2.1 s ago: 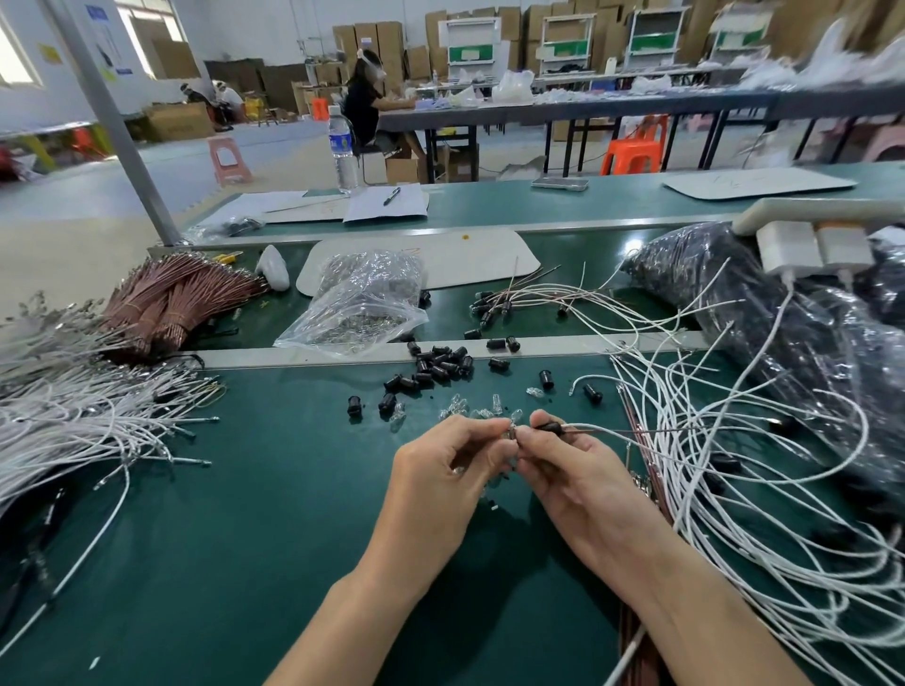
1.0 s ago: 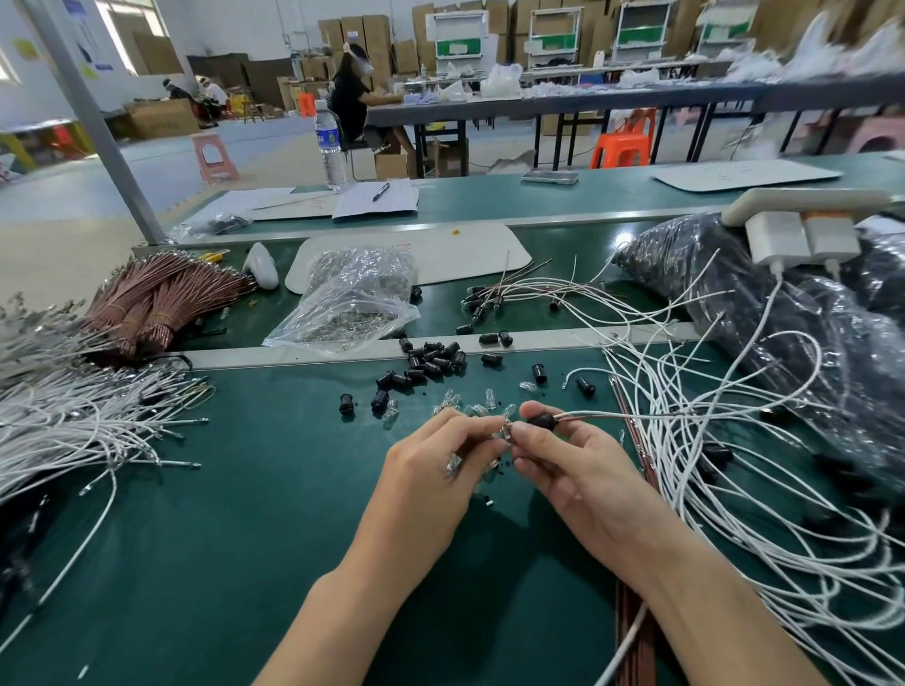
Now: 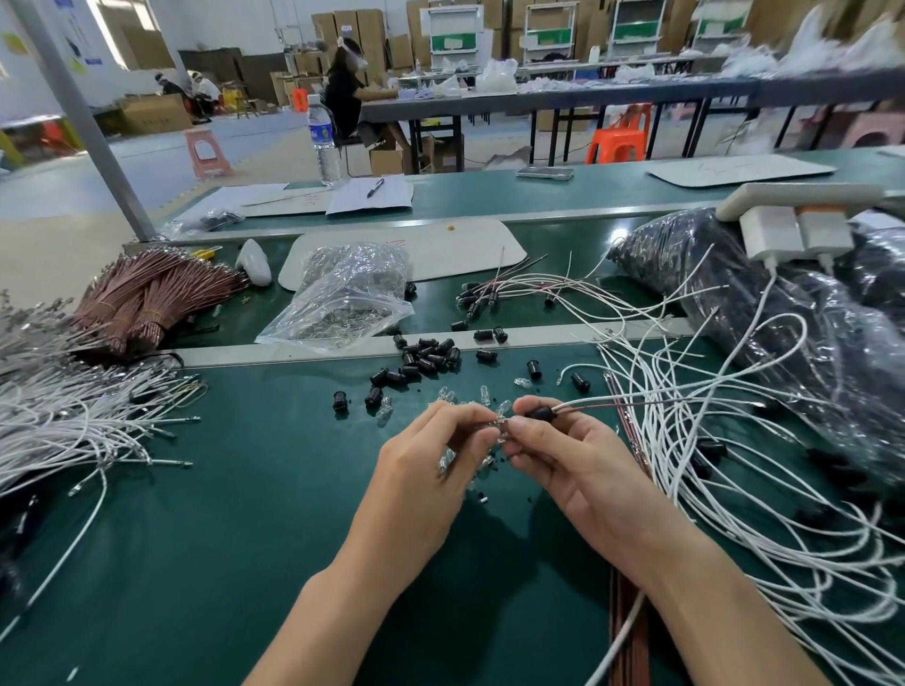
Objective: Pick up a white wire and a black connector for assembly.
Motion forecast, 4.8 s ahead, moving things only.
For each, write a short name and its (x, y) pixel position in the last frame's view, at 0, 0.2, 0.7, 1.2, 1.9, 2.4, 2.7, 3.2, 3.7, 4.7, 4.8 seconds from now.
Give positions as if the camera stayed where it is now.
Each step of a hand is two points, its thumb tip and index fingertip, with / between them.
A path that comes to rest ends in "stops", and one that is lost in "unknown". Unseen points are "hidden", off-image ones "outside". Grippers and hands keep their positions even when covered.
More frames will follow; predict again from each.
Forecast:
black connector with white and brown wires: (540, 414) (544, 415) (545, 411) (542, 410) (538, 414) (537, 414) (542, 417) (541, 417) (512, 413) (506, 420) (505, 421)
right hand: (514, 429)/(508, 409) (518, 429)/(516, 411) (516, 422)/(517, 404) (518, 428)/(513, 397) (512, 428)/(511, 405) (514, 427)/(510, 406) (514, 429)/(517, 410) (515, 428)/(514, 406) (526, 403)/(494, 403) (525, 409)/(496, 405) (523, 411)/(495, 407)

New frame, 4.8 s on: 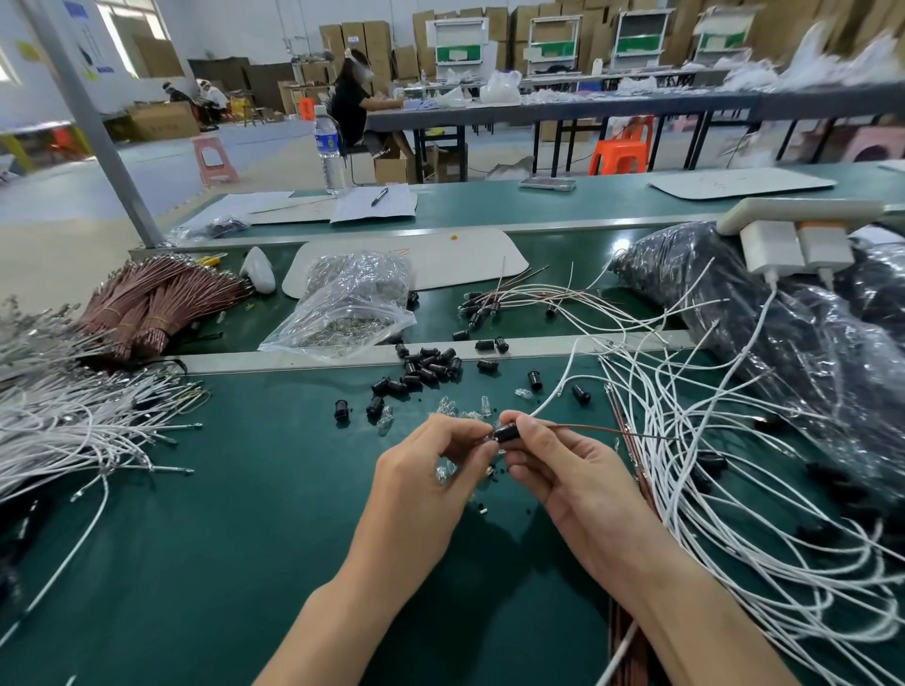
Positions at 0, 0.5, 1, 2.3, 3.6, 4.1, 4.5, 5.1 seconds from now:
black connector with white and brown wires: (506, 433) (492, 444) (503, 458) (480, 440) (446, 421) (482, 435) (489, 433) (478, 437)
left hand: (492, 447)/(489, 433) (502, 453)/(502, 417) (521, 466)/(504, 459) (504, 430)/(489, 390) (463, 413)/(465, 449) (498, 431)/(504, 446) (504, 432)/(503, 448) (481, 422)/(486, 478)
right hand: (524, 422)/(496, 418) (514, 432)/(502, 433) (514, 429)/(511, 448) (515, 433)/(519, 431) (498, 426)/(475, 404) (490, 428)/(458, 417) (513, 417)/(473, 417) (498, 420)/(452, 432)

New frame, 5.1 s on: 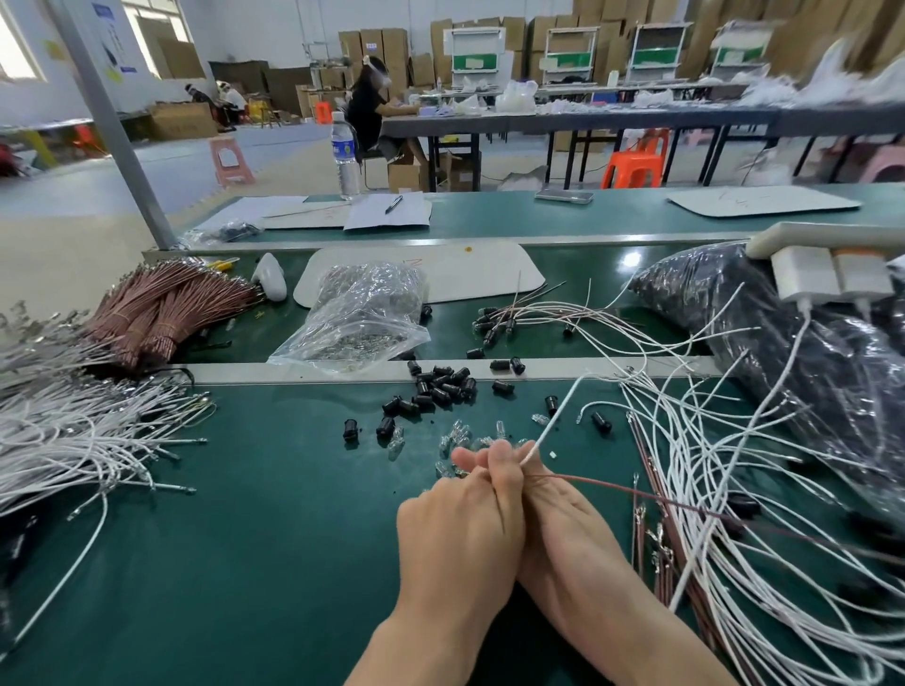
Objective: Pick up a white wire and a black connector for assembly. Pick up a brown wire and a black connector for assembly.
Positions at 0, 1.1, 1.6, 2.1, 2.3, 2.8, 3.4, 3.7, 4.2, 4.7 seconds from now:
black connector with white and brown wires: (493, 471) (499, 475) (495, 480) (494, 480) (496, 481) (449, 447) (290, 385) (125, 294) (462, 346) (477, 353)
left hand: (499, 458)/(500, 514) (509, 460)/(530, 496) (509, 473)/(503, 508) (515, 487)/(502, 506) (517, 492)/(503, 500) (480, 430)/(487, 460) (258, 382)/(288, 377) (90, 295)/(127, 286) (483, 342)/(464, 357) (619, 579)/(621, 598)
right hand: (516, 453)/(466, 464) (515, 453)/(470, 458) (518, 463)/(462, 460) (508, 459)/(462, 458) (516, 461)/(469, 463) (504, 456)/(491, 434) (620, 373)/(592, 346) (579, 216)/(548, 191) (685, 342)/(677, 326) (706, 415)/(694, 364)

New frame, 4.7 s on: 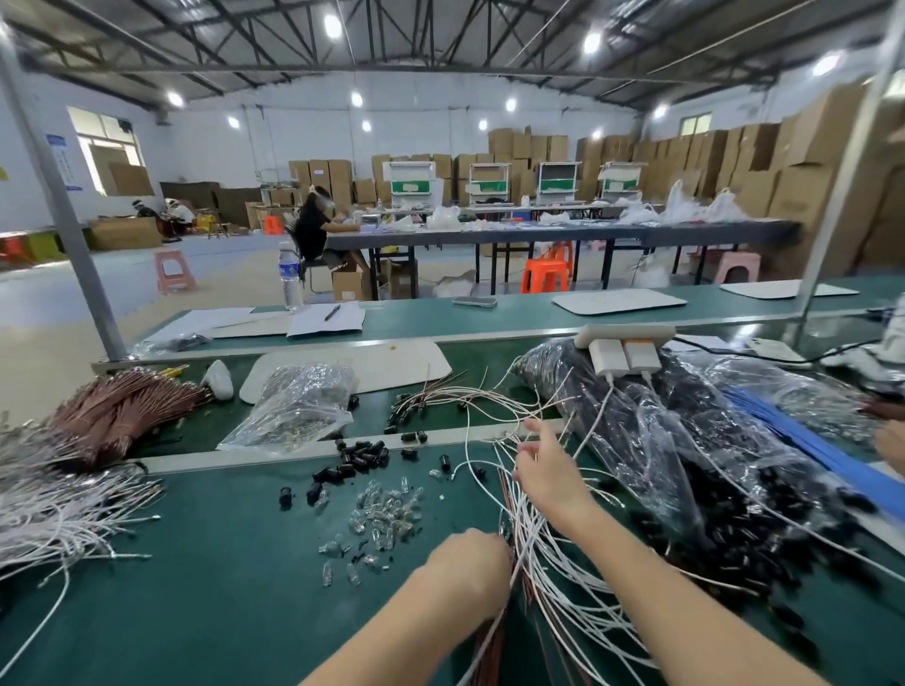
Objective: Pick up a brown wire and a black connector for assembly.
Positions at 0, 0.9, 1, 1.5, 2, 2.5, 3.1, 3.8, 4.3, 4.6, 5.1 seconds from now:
black connector: (445, 464) (447, 461) (445, 456) (442, 459) (438, 464) (433, 461) (428, 464) (418, 473) (385, 492) (383, 494) (580, 450)
brown wire: hidden (272, 499) (274, 498) (311, 479) (335, 484) (337, 478) (339, 476) (328, 484) (380, 487) (411, 469) (610, 438)
left hand: (475, 570)/(476, 583) (251, 505)/(263, 504) (253, 503)/(265, 502) (269, 489)/(284, 485) (296, 488)/(309, 490) (296, 488)/(310, 489) (300, 486)/(312, 490) (294, 490)/(297, 489) (341, 493)/(343, 496) (358, 499)/(364, 500) (499, 507)/(510, 491)
right hand: (527, 450)/(523, 419) (447, 464)/(447, 444) (446, 454)/(442, 437) (448, 450)/(444, 444) (440, 465)/(432, 456) (433, 468)/(426, 450) (426, 471)/(418, 452) (416, 479)/(407, 460) (385, 496)/(373, 476) (385, 493)/(373, 474) (578, 450)/(574, 428)

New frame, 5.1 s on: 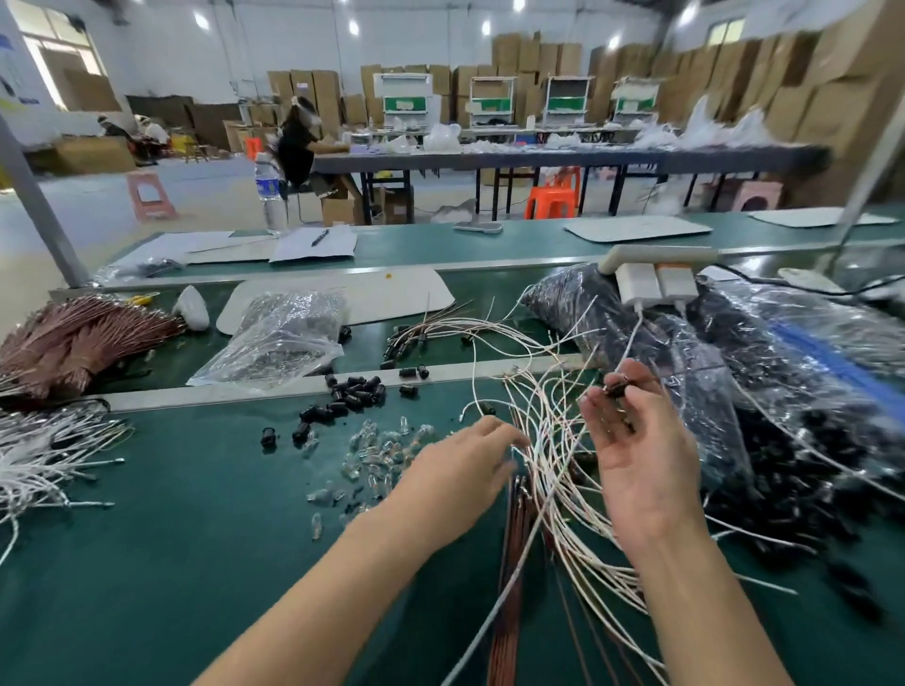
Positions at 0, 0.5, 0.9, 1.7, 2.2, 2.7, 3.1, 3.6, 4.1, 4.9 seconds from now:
black connector: (617, 390) (636, 408) (502, 395) (421, 356) (419, 425) (479, 405) (484, 399) (464, 403) (459, 406) (444, 411)
brown wire: (662, 376) (592, 372) (537, 369) (455, 330) (467, 382) (524, 379) (530, 373) (514, 376) (506, 388) (490, 377)
white wire: (542, 474) (546, 352) (496, 333) (267, 384) (285, 490) (278, 499) (281, 497) (272, 500) (267, 500) (381, 450)
left hand: (518, 454)/(531, 436) (509, 252)/(517, 242) (430, 204)/(426, 198) (103, 358)/(107, 359) (396, 430)/(379, 382) (398, 460)/(394, 462) (397, 466)/(396, 462) (391, 453)/(392, 457) (386, 454)/(379, 457) (392, 453)/(394, 451)
right hand: (619, 390)/(616, 364) (643, 400)/(630, 383) (502, 395)/(486, 370) (422, 363)/(410, 341) (423, 423)/(410, 411) (483, 401)/(474, 379) (484, 397)/(475, 374) (468, 404)/(459, 376) (463, 412)/(450, 395) (450, 416)/(437, 395)

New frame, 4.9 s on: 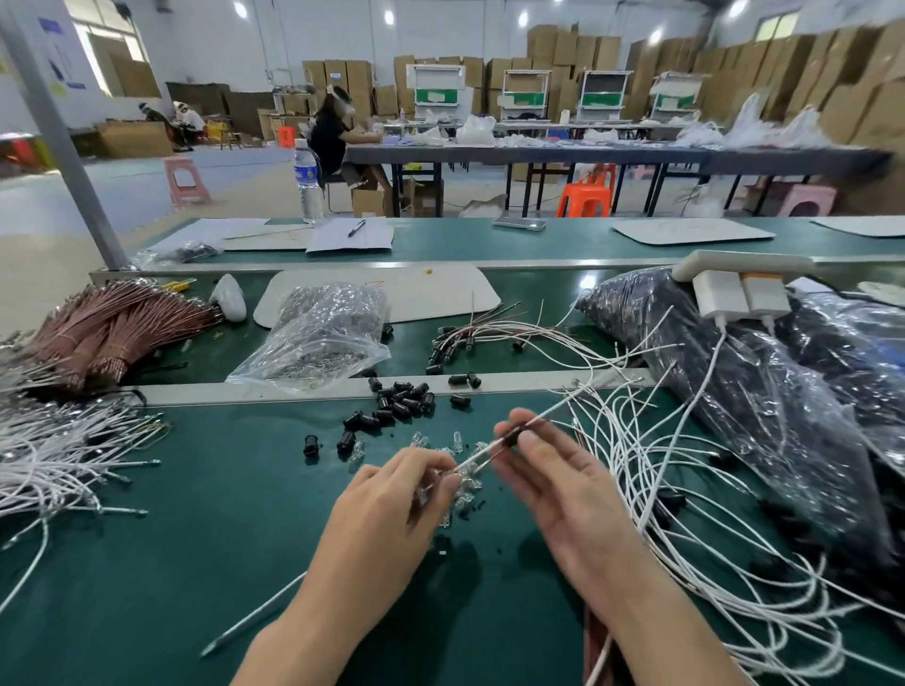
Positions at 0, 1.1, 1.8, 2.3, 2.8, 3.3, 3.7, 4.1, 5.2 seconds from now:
black connector: (513, 436) (489, 449) (493, 443) (499, 441) (497, 443) (500, 454) (514, 445) stops
brown wire: (570, 400) (543, 411) (546, 412) (548, 407) (545, 404) (547, 424) (566, 429) stops
white wire: (443, 478) (577, 394) (599, 385) (603, 385) (604, 390) (607, 405) (622, 407) (626, 417) (622, 426)
small clear bulb: hidden hidden hidden hidden hidden hidden (412, 470) (429, 467) (470, 462)
left hand: (457, 483)/(456, 479) (455, 474)/(461, 473) (459, 472)/(474, 465) (455, 465)/(465, 470) (460, 466)/(474, 485) (460, 467)/(474, 474) (420, 470)/(415, 450) (429, 470)/(435, 457) (473, 469)/(474, 453)
right hand: (521, 442)/(506, 417) (500, 450)/(481, 430) (474, 459)/(473, 424) (478, 461)/(481, 415) (471, 465)/(480, 415) (472, 460)/(458, 453) (488, 453)/(473, 456) (492, 451)/(478, 457) (488, 452)/(471, 458)

